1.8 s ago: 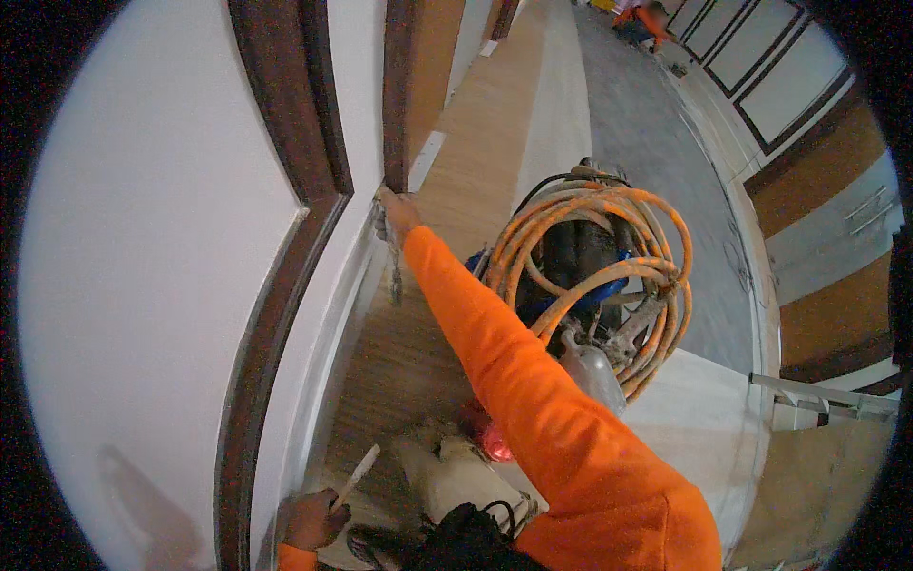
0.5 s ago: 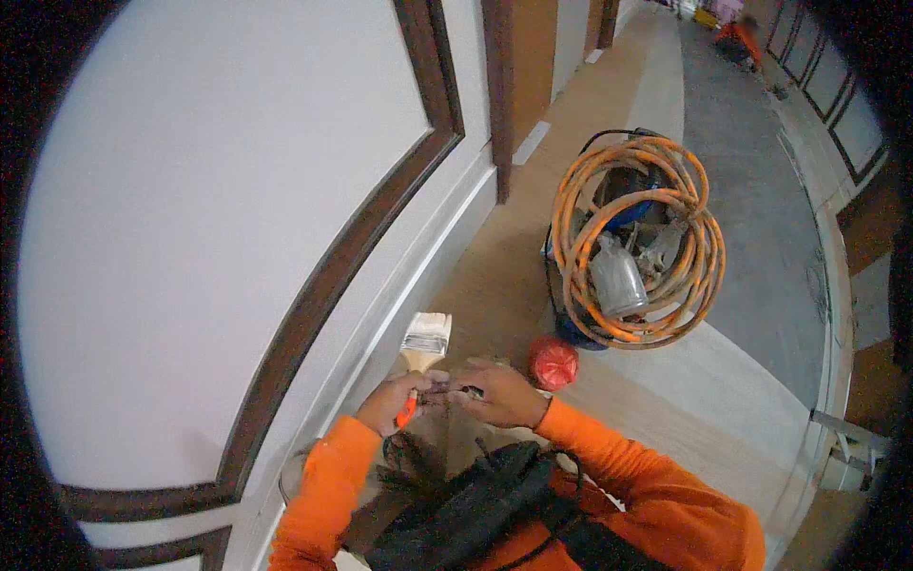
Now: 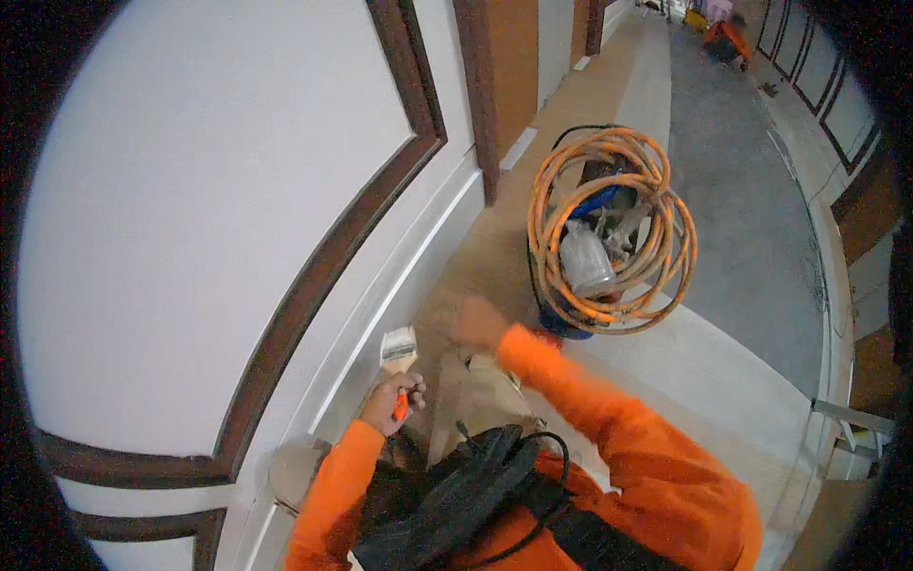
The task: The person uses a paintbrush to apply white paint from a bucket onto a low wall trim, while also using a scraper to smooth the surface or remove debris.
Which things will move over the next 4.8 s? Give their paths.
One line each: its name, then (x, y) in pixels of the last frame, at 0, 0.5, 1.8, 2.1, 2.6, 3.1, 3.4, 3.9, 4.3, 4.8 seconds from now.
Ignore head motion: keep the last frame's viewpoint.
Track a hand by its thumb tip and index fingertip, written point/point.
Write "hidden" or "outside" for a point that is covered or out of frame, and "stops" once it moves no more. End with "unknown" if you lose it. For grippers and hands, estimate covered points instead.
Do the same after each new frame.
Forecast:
paintbrush with orange-tipped wooden handle: (399, 368) (398, 367) (405, 358) (406, 354) (462, 303) (461, 317) (448, 321) (420, 282) (343, 335) (374, 462)
metal scraper with grey and yellow handle: hidden hidden hidden hidden (457, 373) (449, 387) (446, 386) (473, 354) (444, 428) (459, 417)
left hand: (409, 383)/(416, 383) (409, 382)/(418, 385) (416, 364)/(417, 381) (408, 362)/(405, 364) (404, 371)/(410, 365) (407, 399)/(414, 396) (422, 408)/(426, 407) (472, 346)/(476, 347) (444, 415)/(449, 417) (448, 417)/(433, 404)
right hand: (436, 318)/(435, 305) (413, 268)/(406, 246) (425, 373)/(398, 337) (421, 366)/(408, 341) (458, 312)/(454, 323) (457, 325)/(442, 336) (448, 323)/(430, 335) (428, 281)/(414, 308) (360, 333)/(357, 354) (369, 464)/(367, 459)

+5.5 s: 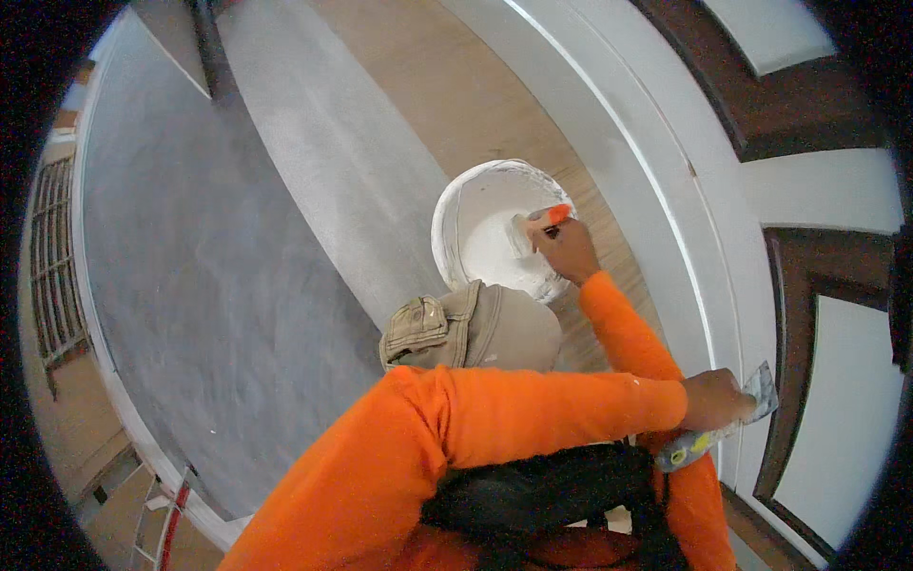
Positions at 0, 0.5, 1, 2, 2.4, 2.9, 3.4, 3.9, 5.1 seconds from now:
paintbrush with orange-tipped wooden handle: (535, 226) (555, 230) (506, 241) (521, 235) (500, 257) (513, 239) (564, 241) (706, 442) (713, 481)
metal scraper with grey and yellow handle: (722, 421) (715, 441) (671, 460) (663, 502) (658, 515) (656, 520) (654, 517) (595, 511) (548, 318)
left hand: (734, 419)/(731, 415) (736, 439)/(724, 441) (703, 456)/(672, 456) (691, 506)/(658, 503) (686, 518)/(658, 512) (681, 527)/(654, 518) (663, 531)/(632, 525) (593, 520)/(595, 507) (584, 293)/(561, 306)
right hand: (535, 231)/(539, 219) (554, 239)/(555, 226) (506, 246)/(515, 247) (518, 236)/(523, 246) (506, 252)/(502, 241) (515, 240)/(512, 240) (571, 239)/(563, 244) (707, 453)/(711, 438) (716, 486)/(720, 479)

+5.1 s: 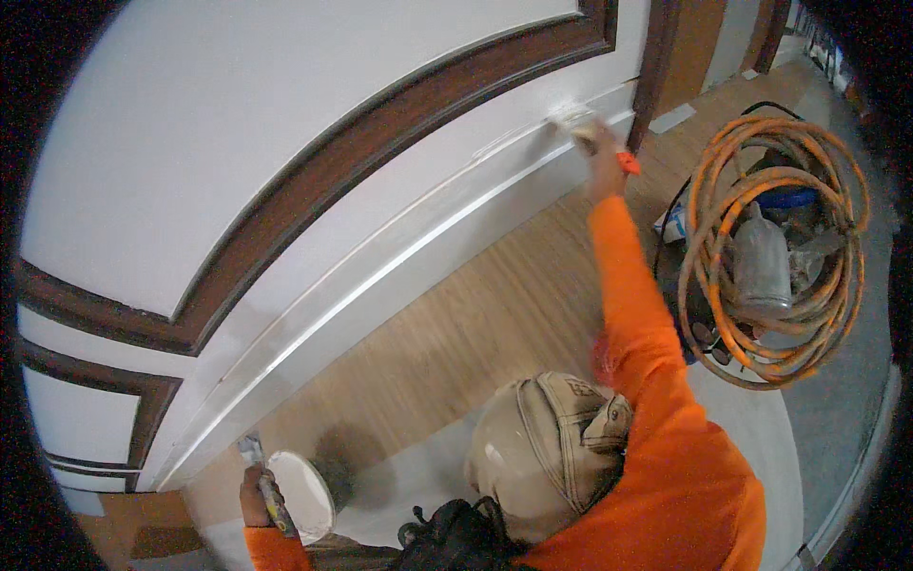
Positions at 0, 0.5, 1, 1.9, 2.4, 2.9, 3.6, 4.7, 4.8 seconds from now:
paintbrush with orange-tipped wooden handle: (588, 136) (478, 194) (624, 99) (614, 102) (657, 110) (644, 103) (650, 80) (653, 97) (652, 95)
metal scraper with grey and yellow handle: (265, 482) (259, 460) (247, 491) (258, 487) (263, 469) (267, 470) (269, 472) stops
left hand: (250, 463)/(261, 474) (246, 444)/(257, 457) (237, 480)/(248, 491) (255, 476)/(260, 478) (264, 459)/(266, 466) (265, 460)/(273, 463) (266, 461)/(272, 472) stops
right hand: (593, 129)/(585, 121) (485, 182)/(474, 181) (636, 92)/(632, 89) (627, 89)/(629, 95) (663, 101)/(662, 102) (651, 100)/(648, 103) (652, 75)/(649, 83) (651, 91)/(649, 107) (647, 88)/(652, 106)

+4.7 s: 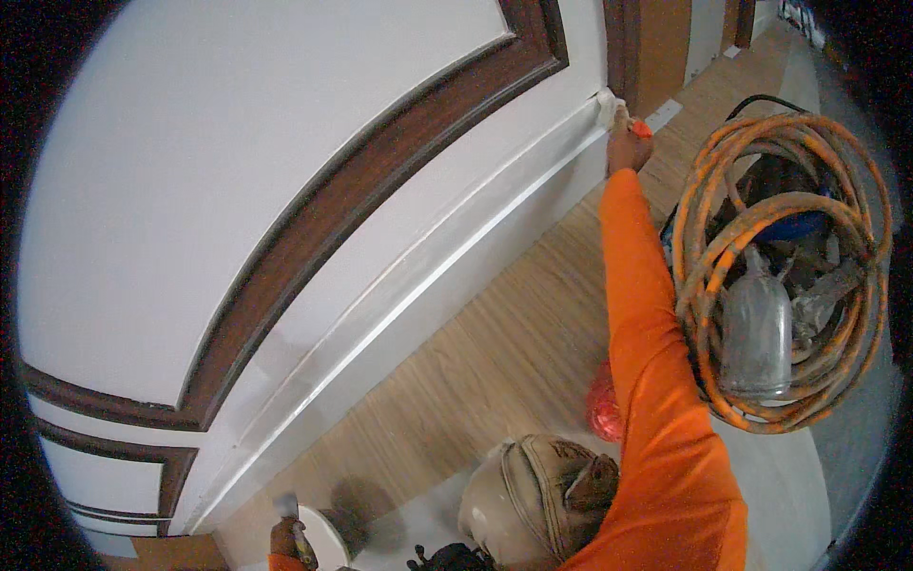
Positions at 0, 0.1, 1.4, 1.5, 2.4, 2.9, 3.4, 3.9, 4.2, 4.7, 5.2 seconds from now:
paintbrush with orange-tipped wooden handle: (622, 116) (620, 115) (620, 109) (617, 111) (624, 112) (629, 119) (551, 190) (422, 296) (574, 193) (381, 358) (500, 200)
right hand: (618, 109)/(619, 127) (614, 108)/(621, 126) (615, 101)/(621, 116) (610, 106)/(619, 118) (623, 101)/(632, 113) (630, 114)/(631, 127) (561, 179)/(557, 188) (439, 313)/(430, 300) (566, 193)/(563, 182) (400, 363)/(385, 348) (528, 198)/(527, 198)

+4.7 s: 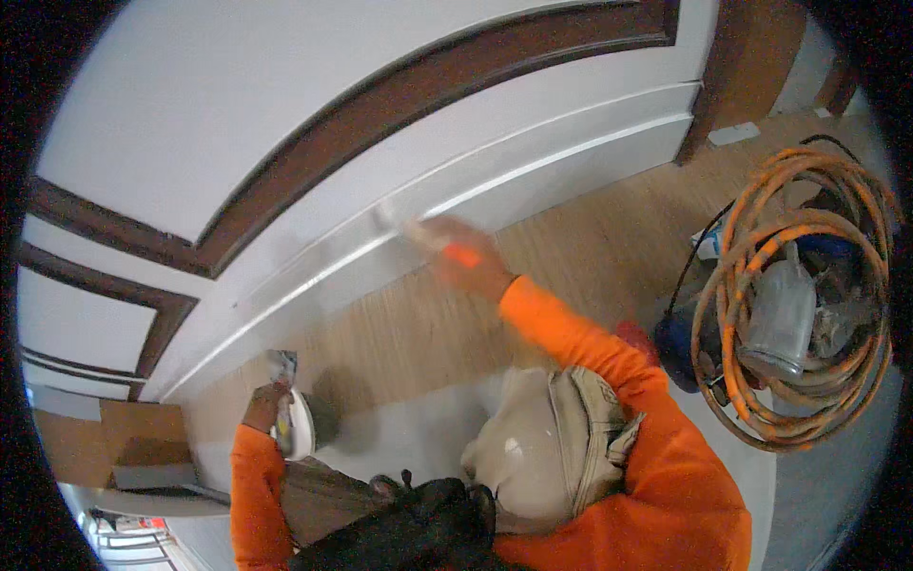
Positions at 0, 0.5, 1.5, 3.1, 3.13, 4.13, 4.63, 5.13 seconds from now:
paintbrush with orange-tipped wooden handle: (424, 236) (581, 129) (553, 145) (287, 398) (290, 398) (286, 414) stops
metal scraper with grey and yellow handle: (282, 398) (271, 411) (277, 406) (282, 486) (281, 486) (302, 485) (308, 481) (317, 475)
left hand: (279, 400)/(285, 401) (266, 400)/(274, 414) (272, 401)/(278, 411) (287, 506)/(288, 494) (286, 506)/(287, 495) (301, 499)/(302, 491) (308, 498)/(306, 490) (316, 491)/(317, 481)
right hand: (442, 246)/(431, 227) (608, 136)/(607, 135) (561, 134)/(556, 123) (284, 400)/(290, 393) (287, 398)/(293, 391) (278, 410)/(285, 410) (293, 398)/(294, 401) (296, 406)/(290, 402)

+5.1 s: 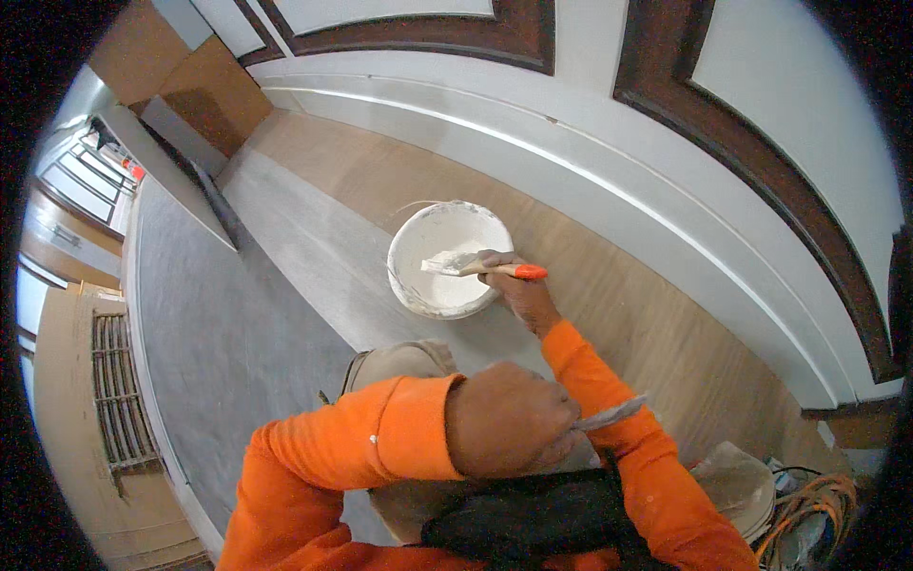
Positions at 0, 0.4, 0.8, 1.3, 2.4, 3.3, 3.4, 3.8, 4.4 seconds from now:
paintbrush with orange-tipped wooden handle: (478, 266) (481, 254) (503, 237) (663, 238) (689, 223) (728, 251) (666, 212) (773, 299) (821, 363)
metal scraper with grey and yellow handle: (578, 425) (571, 422) (562, 423) (580, 432) (528, 430) (535, 434) (528, 433) (548, 426) (564, 432)
left hand: (563, 445)/(549, 423) (547, 434)/(539, 420) (553, 449)/(534, 429) (579, 455)/(555, 432) (532, 453)/(508, 435) (532, 458)/(513, 438) (529, 452)/(508, 435) (550, 445)/(520, 431) (571, 444)/(543, 431)
right hand: (493, 276)/(487, 264) (505, 258)/(499, 252) (512, 250)/(510, 228) (664, 246)/(666, 244) (681, 215)/(689, 218) (723, 242)/(734, 247) (668, 213)/(682, 211) (781, 294)/(783, 300) (827, 359)/(826, 361)

